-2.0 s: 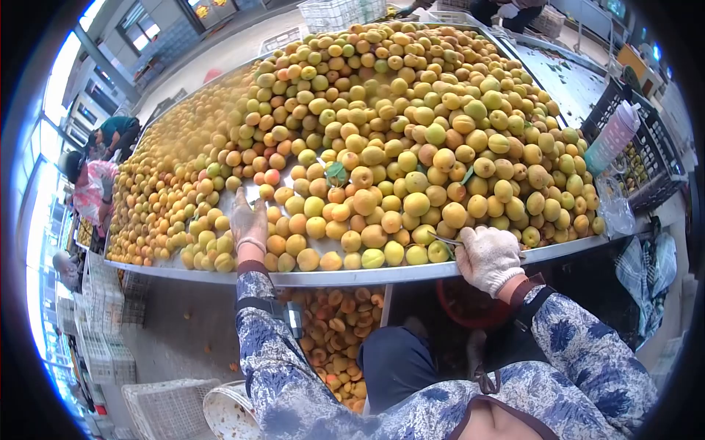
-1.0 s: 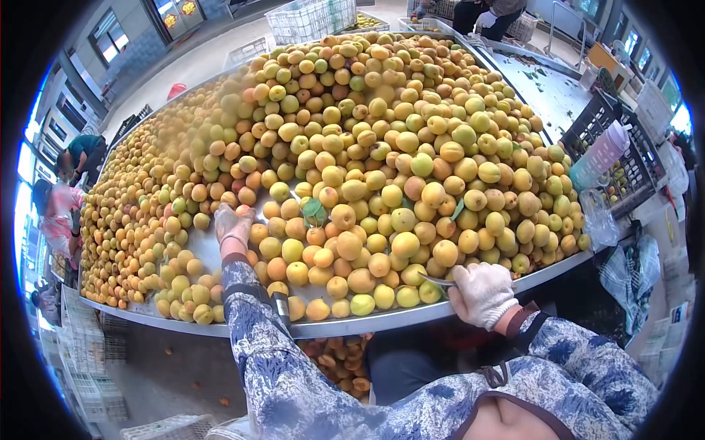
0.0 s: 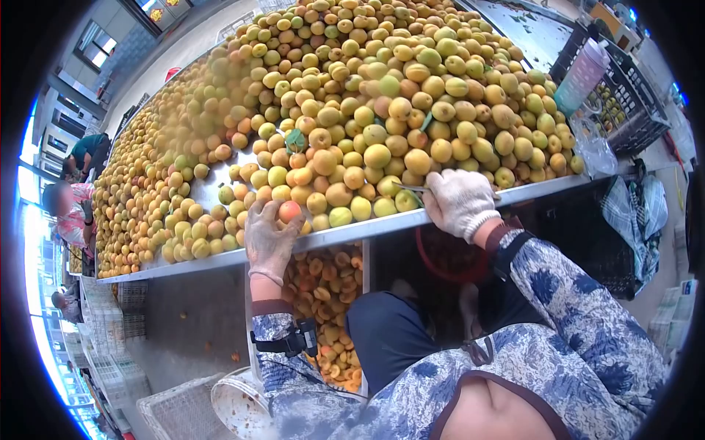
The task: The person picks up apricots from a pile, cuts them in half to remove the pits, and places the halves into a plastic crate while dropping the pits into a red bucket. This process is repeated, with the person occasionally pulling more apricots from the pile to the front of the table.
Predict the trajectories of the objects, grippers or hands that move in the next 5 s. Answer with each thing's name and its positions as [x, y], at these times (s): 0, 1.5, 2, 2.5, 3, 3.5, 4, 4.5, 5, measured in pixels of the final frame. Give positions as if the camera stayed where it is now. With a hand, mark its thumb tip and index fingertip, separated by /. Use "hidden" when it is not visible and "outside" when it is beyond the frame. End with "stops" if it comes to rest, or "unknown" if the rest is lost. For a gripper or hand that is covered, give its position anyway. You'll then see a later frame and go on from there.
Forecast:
red-handled curved pitting knife: [421, 189] [525, 303] [513, 329] [512, 335] [509, 331] [497, 352] [487, 337] [494, 346] [480, 346]
orange apricot with red blush: [290, 212] [523, 341] [497, 345] [505, 357] [516, 367] [478, 362] [483, 350] [498, 360] [489, 363]
left hand: [299, 219]/[280, 203] [511, 339]/[518, 312] [481, 340]/[493, 315] [497, 352]/[496, 323] [514, 359]/[506, 340] [456, 339]/[477, 334] [453, 348]/[476, 317] [472, 362]/[489, 321] [490, 367]/[474, 321]
right hand: [430, 194]/[440, 189] [517, 325]/[512, 312] [508, 352]/[510, 318] [507, 353]/[507, 333] [492, 357]/[502, 322] [498, 381]/[480, 358] [488, 353]/[490, 311] [491, 355]/[491, 324] [481, 356]/[476, 330]

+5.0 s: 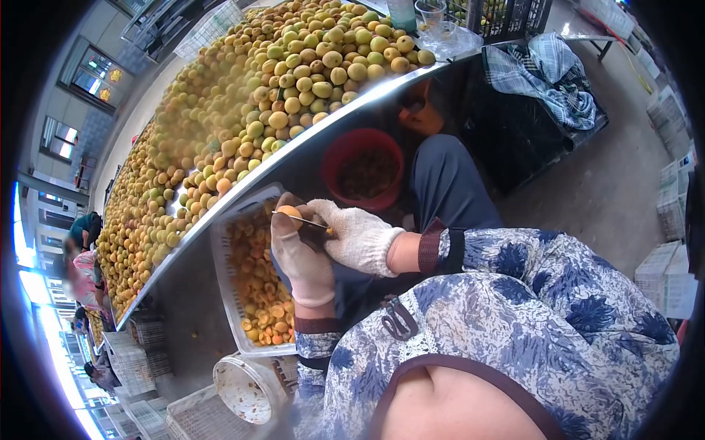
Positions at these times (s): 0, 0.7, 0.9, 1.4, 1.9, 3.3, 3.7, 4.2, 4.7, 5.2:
red-handled curved pitting knife: [324, 228] [339, 212] [342, 215] [334, 222] [326, 229] [359, 144] [360, 117] [356, 127] [376, 153] [397, 186]
orange apricot with red blush: [287, 217] [323, 206] [322, 207] [331, 214] [331, 226] [323, 233] [345, 237] [351, 245] [362, 248] [342, 219]
left hand: [282, 216]/[293, 196] [319, 202]/[326, 197] [312, 201]/[325, 193] [342, 208]/[341, 207] [345, 225]/[345, 219] [300, 220]/[322, 217] [319, 218]/[341, 199] [328, 216]/[349, 208] [344, 215]/[356, 205] [332, 200]/[343, 195]
right hand: [328, 237]/[314, 213] [339, 215]/[335, 199] [341, 217]/[337, 199] [353, 215]/[352, 207] [350, 244]/[336, 235] [326, 155]/[323, 155] [322, 108]/[315, 128] [323, 129]/[316, 159] [367, 116]/[357, 145] [413, 114]/[405, 132]

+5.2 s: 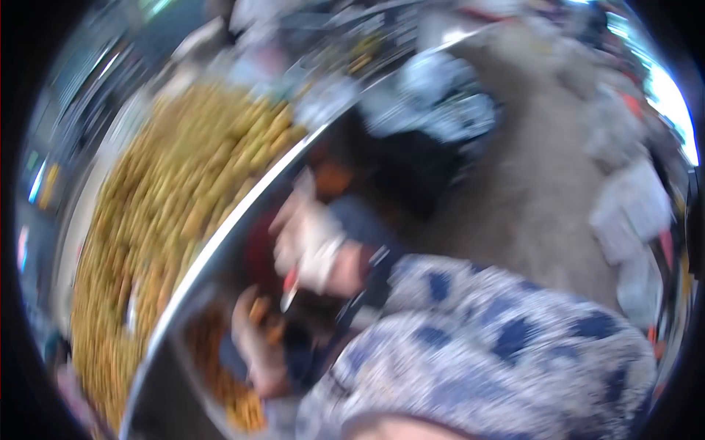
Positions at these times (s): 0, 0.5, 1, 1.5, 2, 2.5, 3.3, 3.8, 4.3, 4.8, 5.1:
red-handled curved pitting knife: [293, 273] [291, 248] [289, 225] [311, 290] [313, 286] [308, 296] [315, 293] [317, 283] [287, 291] [288, 299] [267, 281]
orange apricot with red blush: [261, 311] [266, 365] [272, 401] [277, 424] hidden hidden hidden hidden hidden hidden hidden

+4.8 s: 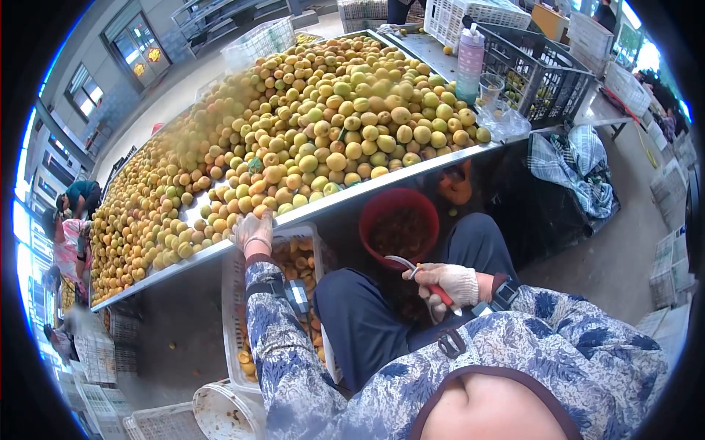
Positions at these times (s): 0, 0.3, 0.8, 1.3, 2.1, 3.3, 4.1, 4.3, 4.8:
red-handled curved pitting knife: [424, 278] [420, 253] [409, 240] [416, 254] [428, 280] [415, 261] [422, 264] [425, 267] [419, 262]
red-blushed apricot: [262, 212] [279, 215] [375, 252] [406, 265] [393, 280] [380, 250] [392, 246] stops
left hand: [268, 210]/[254, 220] [290, 222]/[273, 204] [371, 251]/[376, 232] [410, 256]/[414, 248] [394, 258]/[406, 272] [382, 262]/[374, 230] [407, 260]/[382, 230] [410, 261]/[387, 231] [412, 249]/[392, 228]
right hand: [419, 277]/[408, 278] [416, 252]/[407, 253] [410, 265]/[404, 225] [414, 276]/[408, 247] [439, 315]/[417, 303] [410, 273]/[413, 239] [417, 273]/[413, 245] stops

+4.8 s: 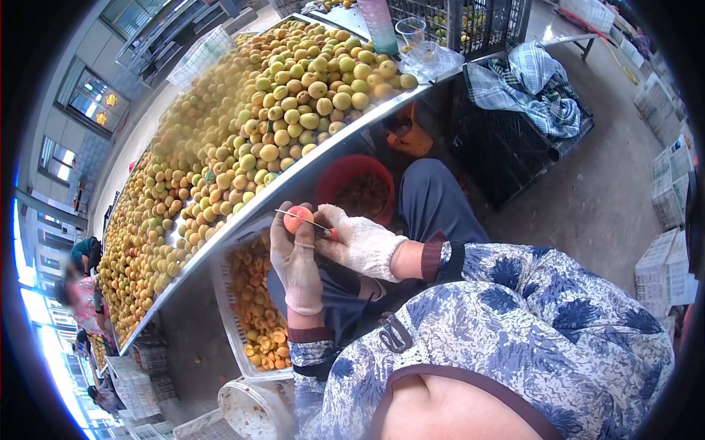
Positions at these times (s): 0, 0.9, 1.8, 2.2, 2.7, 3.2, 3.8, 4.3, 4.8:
red-handled curved pitting knife: [326, 230] [337, 234] [334, 232] [337, 257] [355, 176] [352, 163] [353, 159] [368, 206] [339, 179]
red-blushed apricot: [297, 220] [320, 227] [339, 237] [316, 246] [330, 254] [351, 258] [354, 259] [344, 249] [330, 220]
left hand: [305, 221]/[293, 204] [323, 221]/[329, 223] [333, 241]/[339, 228] [285, 235]/[309, 217] [300, 236]/[340, 238] [326, 233]/[361, 248] [332, 231]/[357, 246] [320, 217]/[351, 232] [310, 201]/[329, 202]
right hand: [317, 242]/[322, 218] [336, 244]/[339, 214] [350, 239]/[345, 235] [330, 252]/[317, 234] [334, 153]/[321, 163] [332, 155]/[319, 180] [335, 156]/[325, 183] [377, 150]/[360, 164] [335, 207]/[335, 202]

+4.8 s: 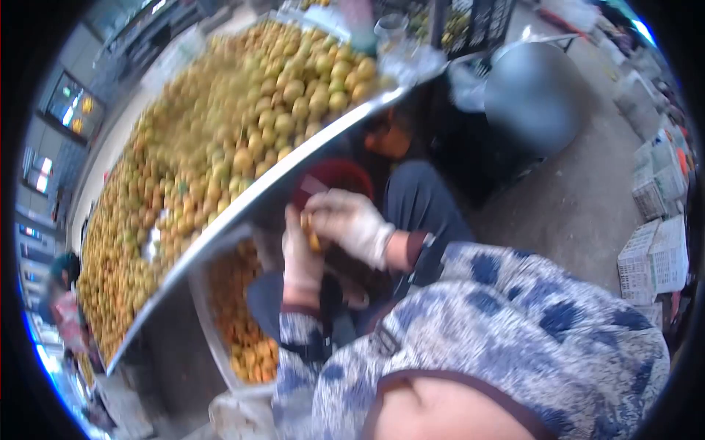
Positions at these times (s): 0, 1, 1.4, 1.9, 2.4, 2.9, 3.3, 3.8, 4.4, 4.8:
red-handled curved pitting knife: [319, 189] [363, 241] [375, 255] [374, 253] [354, 267] [353, 263] [342, 227] [322, 218] [301, 224] [315, 236]
red-blushed apricot: [310, 231] [272, 333] [264, 357] hidden hidden hidden hidden hidden hidden hidden
yellow-orange apricot: hidden hidden hidden hidden hidden hidden [225, 224] [311, 229] [308, 241] [308, 250]

